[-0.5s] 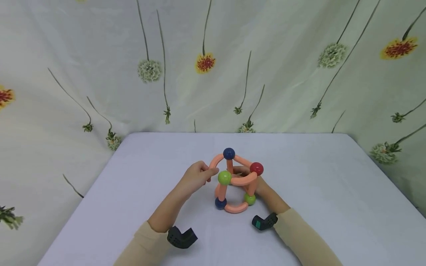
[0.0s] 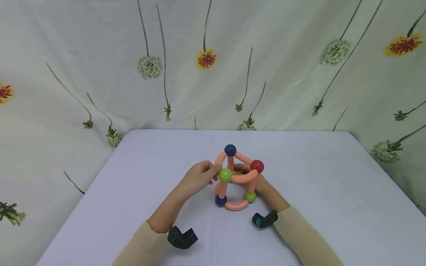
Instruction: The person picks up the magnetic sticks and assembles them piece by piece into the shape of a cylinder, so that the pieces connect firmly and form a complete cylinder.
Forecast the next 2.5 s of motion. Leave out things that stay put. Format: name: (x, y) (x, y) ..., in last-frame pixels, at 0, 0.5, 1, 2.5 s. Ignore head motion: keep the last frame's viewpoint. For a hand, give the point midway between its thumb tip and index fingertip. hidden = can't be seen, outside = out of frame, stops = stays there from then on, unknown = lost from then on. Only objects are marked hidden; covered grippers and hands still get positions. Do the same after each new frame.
right hand: (220, 171) (238, 158) (239, 154) unknown

